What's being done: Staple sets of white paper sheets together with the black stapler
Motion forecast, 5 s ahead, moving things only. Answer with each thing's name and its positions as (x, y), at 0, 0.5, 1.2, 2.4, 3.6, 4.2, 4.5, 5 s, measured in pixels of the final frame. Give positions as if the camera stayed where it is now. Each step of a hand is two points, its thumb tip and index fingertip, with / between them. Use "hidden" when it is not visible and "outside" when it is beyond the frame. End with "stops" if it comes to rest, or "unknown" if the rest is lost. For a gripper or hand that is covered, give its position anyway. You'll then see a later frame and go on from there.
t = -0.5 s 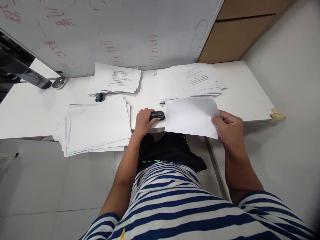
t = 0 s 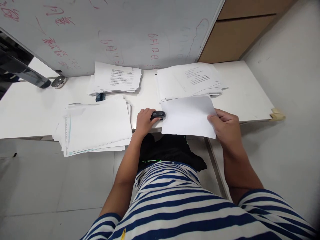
set of white paper sheets: (189, 116) (183, 116) (181, 118) (201, 111) (113, 77) stops
left hand: (160, 118)/(156, 112) (160, 118)/(157, 112) (163, 100)/(159, 109) (154, 108)/(153, 113) stops
right hand: (209, 117)/(205, 112) (200, 118)/(199, 115) (197, 118)/(196, 119) (225, 111)/(223, 112) (133, 78)/(143, 68) (184, 91)/(195, 79) (186, 90)/(198, 77) (191, 89)/(195, 81)

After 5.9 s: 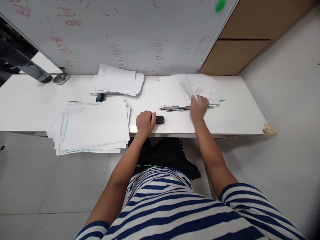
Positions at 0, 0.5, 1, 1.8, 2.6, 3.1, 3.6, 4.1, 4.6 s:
loose bunch of white paper sheets: (193, 90) (187, 93) (194, 97) (201, 103) (211, 106) (259, 115) (234, 107) (199, 100) (202, 103)
white sheet with printed table: hidden hidden hidden hidden (192, 109) (186, 80) (194, 87) hidden hidden
left hand: (154, 113)/(152, 118) (158, 115)/(153, 110) (161, 114)/(151, 99) (193, 124)/(195, 107) (187, 109)/(185, 116) (163, 74)/(168, 74) (185, 96)/(169, 85) (167, 109)/(167, 103) (174, 117)/(175, 109)
right hand: (194, 96)/(192, 97) (212, 104)/(207, 104) (217, 107)/(213, 101) (200, 119)/(197, 114) (210, 120)/(207, 113) (272, 135)/(276, 126) (237, 121)/(234, 109) (231, 117)/(231, 105) (229, 121)/(226, 107)

